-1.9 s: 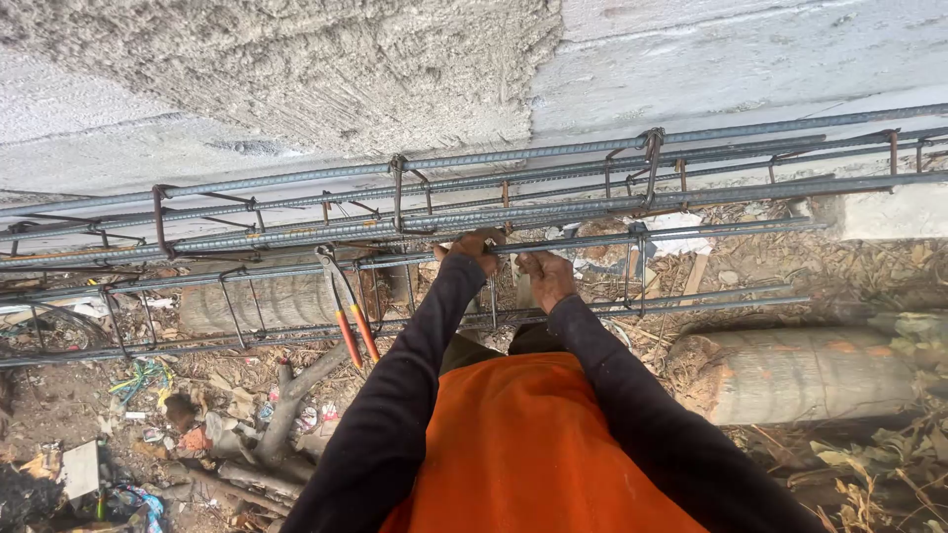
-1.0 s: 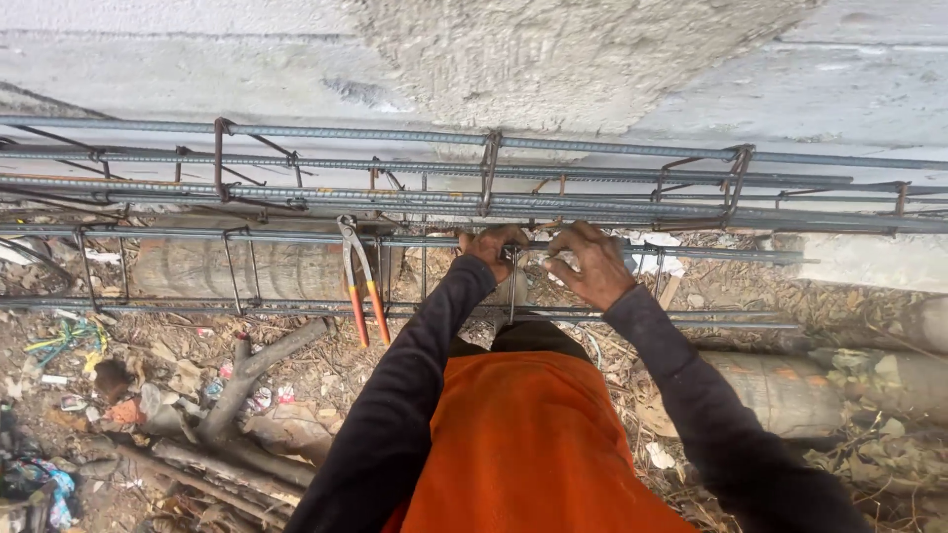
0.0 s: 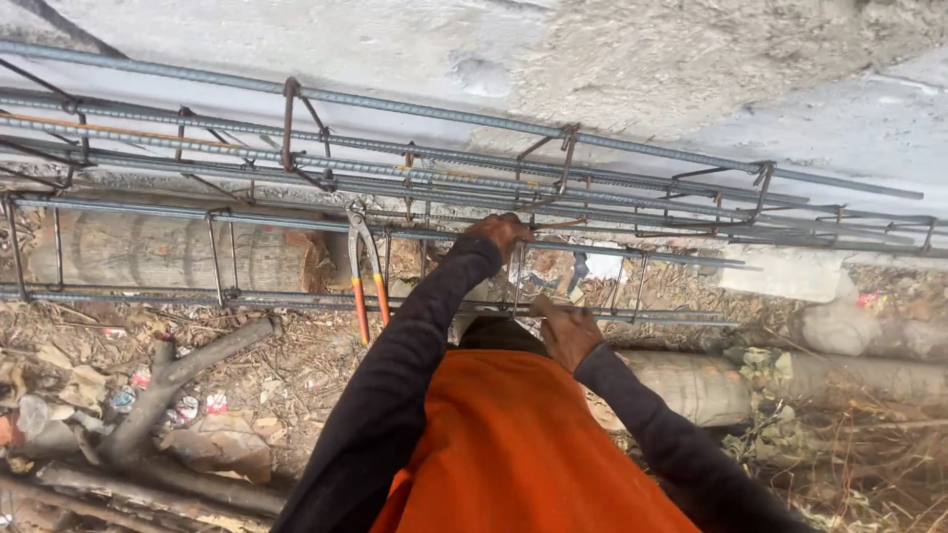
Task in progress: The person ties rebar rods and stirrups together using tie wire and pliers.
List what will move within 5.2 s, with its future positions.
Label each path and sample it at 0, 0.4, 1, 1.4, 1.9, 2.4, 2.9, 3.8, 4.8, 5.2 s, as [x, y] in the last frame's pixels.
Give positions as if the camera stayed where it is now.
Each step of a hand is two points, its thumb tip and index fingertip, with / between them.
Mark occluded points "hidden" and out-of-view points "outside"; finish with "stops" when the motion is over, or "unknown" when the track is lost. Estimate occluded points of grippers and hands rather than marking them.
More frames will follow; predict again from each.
orange-handled pliers: [366, 271] [366, 271] [366, 271] [366, 271] [396, 268] [515, 284] [597, 269] [590, 256] [583, 287] [592, 254]
left hand: [520, 245]/[532, 239] [521, 243]/[521, 239] [530, 249]/[538, 240] [552, 272]/[541, 229] [517, 326]/[514, 285] [491, 305]/[496, 307] [528, 246]/[537, 238] [535, 244]/[541, 238] [538, 248]/[544, 239] [539, 250]/[546, 239]
right hand: [546, 319]/[535, 304] [565, 286]/[558, 272] [542, 271]/[540, 261] [518, 263]/[522, 240] [387, 294]/[377, 261] [524, 297]/[521, 266] [612, 288]/[601, 263] [609, 266]/[580, 241] [581, 281]/[592, 288] [603, 280]/[615, 256]

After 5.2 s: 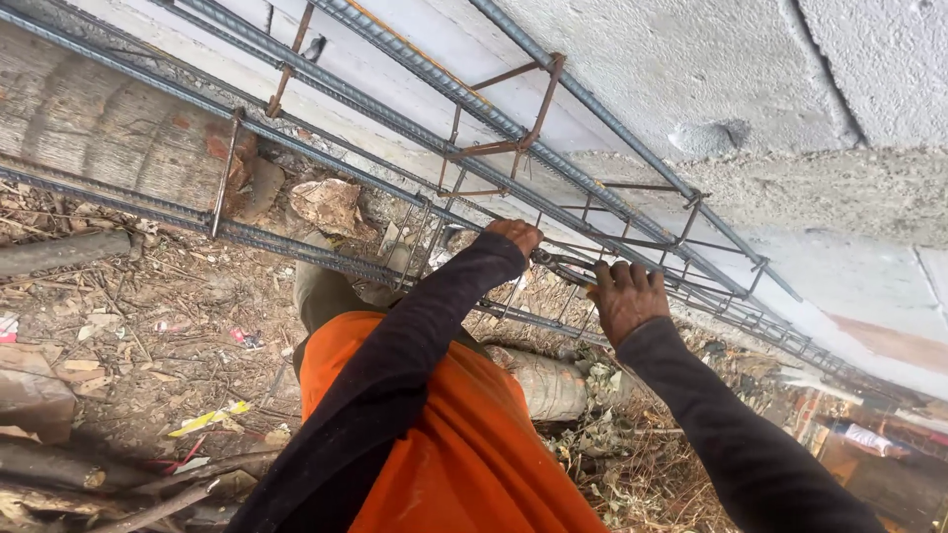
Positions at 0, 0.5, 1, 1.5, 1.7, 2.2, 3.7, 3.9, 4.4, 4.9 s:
orange-handled pliers: [590, 275] [578, 290] [562, 282] [582, 285] [591, 279] [592, 271] [614, 269] [604, 291] [611, 269] [556, 293]
left hand: [523, 254]/[532, 246] [523, 270]/[544, 245] [620, 328]/[662, 303] [485, 307]/[497, 288] [477, 301]/[497, 290] [485, 297]/[510, 287] [499, 294]/[509, 288] [494, 303]/[508, 292] [494, 295]/[506, 291] [498, 275]/[502, 268]
right hand: [586, 300]/[600, 282] [569, 309]/[589, 305] [588, 306]/[595, 292] [588, 286]/[590, 305] [599, 294]/[611, 267] [606, 272]/[605, 298] [629, 277]/[629, 283] [612, 284]/[617, 318] [611, 287]/[624, 281] [567, 298]/[566, 318]

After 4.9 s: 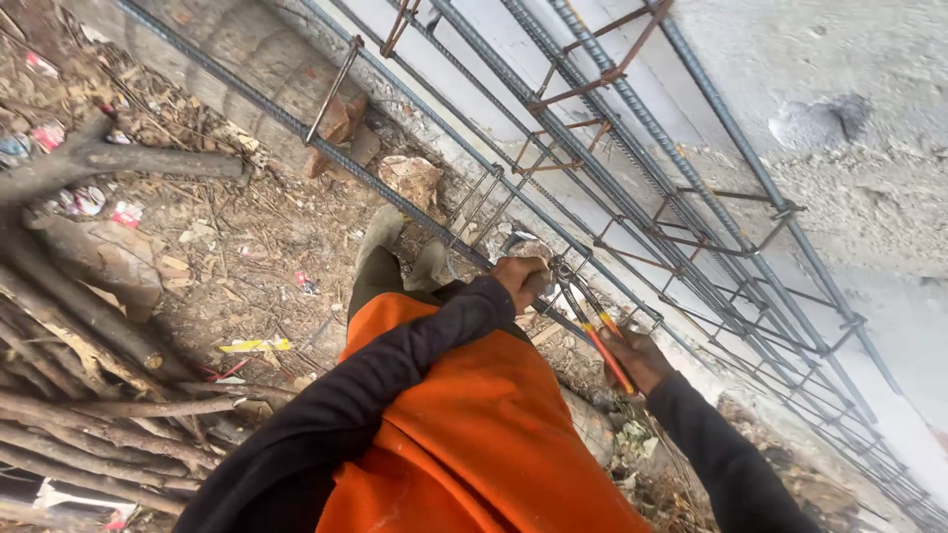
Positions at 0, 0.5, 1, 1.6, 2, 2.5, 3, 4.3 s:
orange-handled pliers: [592, 321] [382, 246] [194, 108] [184, 28] outside outside outside outside
left hand: [541, 290]/[547, 284] [340, 199]/[355, 199] outside outside outside outside unknown
right hand: [603, 331]/[598, 352] [385, 259]/[389, 255] [182, 117]/[178, 119] [191, 23]/[183, 43] outside outside outside unknown

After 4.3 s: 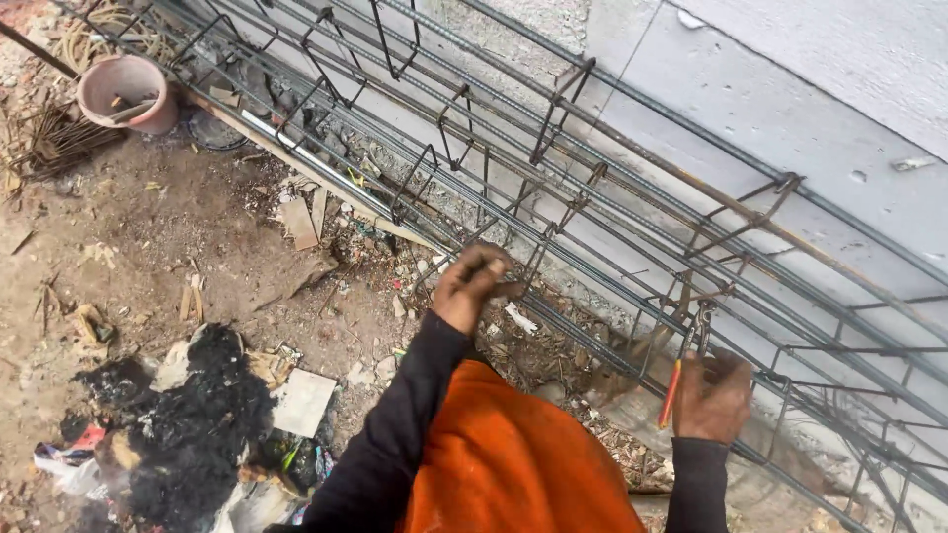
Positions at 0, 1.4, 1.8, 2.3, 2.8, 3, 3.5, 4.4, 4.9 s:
orange-handled pliers: [689, 360] [698, 377] stops
short piece of tie wire: hidden hidden hidden [534, 310] [524, 297] [519, 307] [514, 307] [529, 304] [530, 317]
left hand: [501, 266]/[508, 266] [503, 294]/[538, 264] [503, 287]/[537, 277] [509, 294]/[541, 283] [520, 291]/[541, 265] [537, 295]/[514, 289] [535, 300]/[508, 299] [522, 315]/[500, 307] [528, 318]/[511, 323]
right hand: [673, 348]/[705, 349] [545, 311]/[535, 310] [529, 318]/[535, 323] [522, 340]/[526, 325] [528, 316]/[529, 307] [526, 310]/[529, 302] [515, 320]/[512, 323] [526, 313]/[521, 308] [537, 330]/[542, 323]

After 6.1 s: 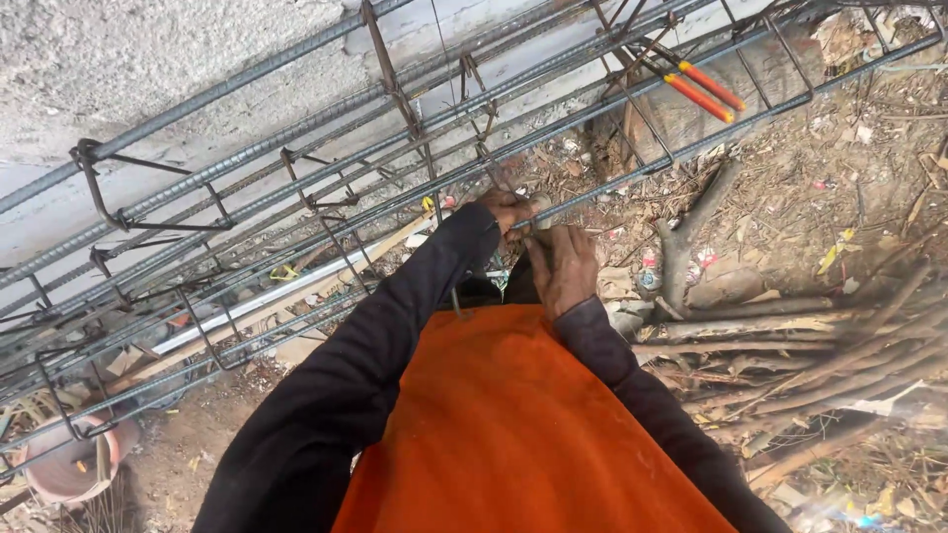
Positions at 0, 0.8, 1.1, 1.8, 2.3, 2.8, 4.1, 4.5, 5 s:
orange-handled pliers: [680, 76] [692, 81] [713, 72] [581, 299] [574, 307] [574, 307] [581, 327] [584, 339] [585, 336]
short piece of tie wire: [524, 231] [528, 255] [531, 255] [536, 269] [541, 272] [546, 258] [540, 251] hidden hidden
left hand: [538, 206]/[531, 222] [539, 207]/[528, 229] [539, 205]/[532, 222] [551, 212]/[543, 225] [558, 213]/[550, 229] [560, 213]/[554, 223] [548, 227]/[541, 237] [567, 289]/[588, 285] [570, 294]/[566, 292]
right hand: [530, 244]/[542, 241] [689, 102]/[707, 78] [709, 114]/[716, 90] [574, 307]/[574, 292] [571, 310]/[584, 297] [570, 310]/[575, 309] [593, 310]/[573, 339] [577, 357]/[571, 342] [776, 390]/[794, 386]

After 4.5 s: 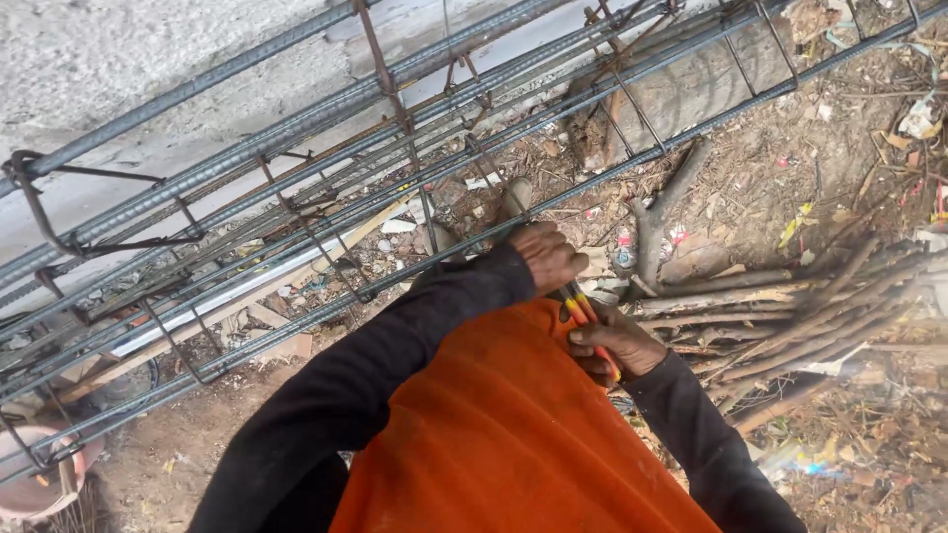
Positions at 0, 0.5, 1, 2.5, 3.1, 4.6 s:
orange-handled pliers: [582, 315] [581, 312] [572, 301] [594, 286] [587, 285] [571, 233]
left hand: [562, 266]/[582, 261] [564, 271]/[559, 269] [563, 281]/[565, 280] [597, 265]/[590, 263] [592, 256]/[590, 248] [548, 235]/[542, 238]
right hand: [580, 336]/[571, 321] [773, 351]/[789, 345] [579, 316]/[587, 323] [598, 305]/[614, 283] [611, 274]/[609, 277] [567, 262]/[570, 251]

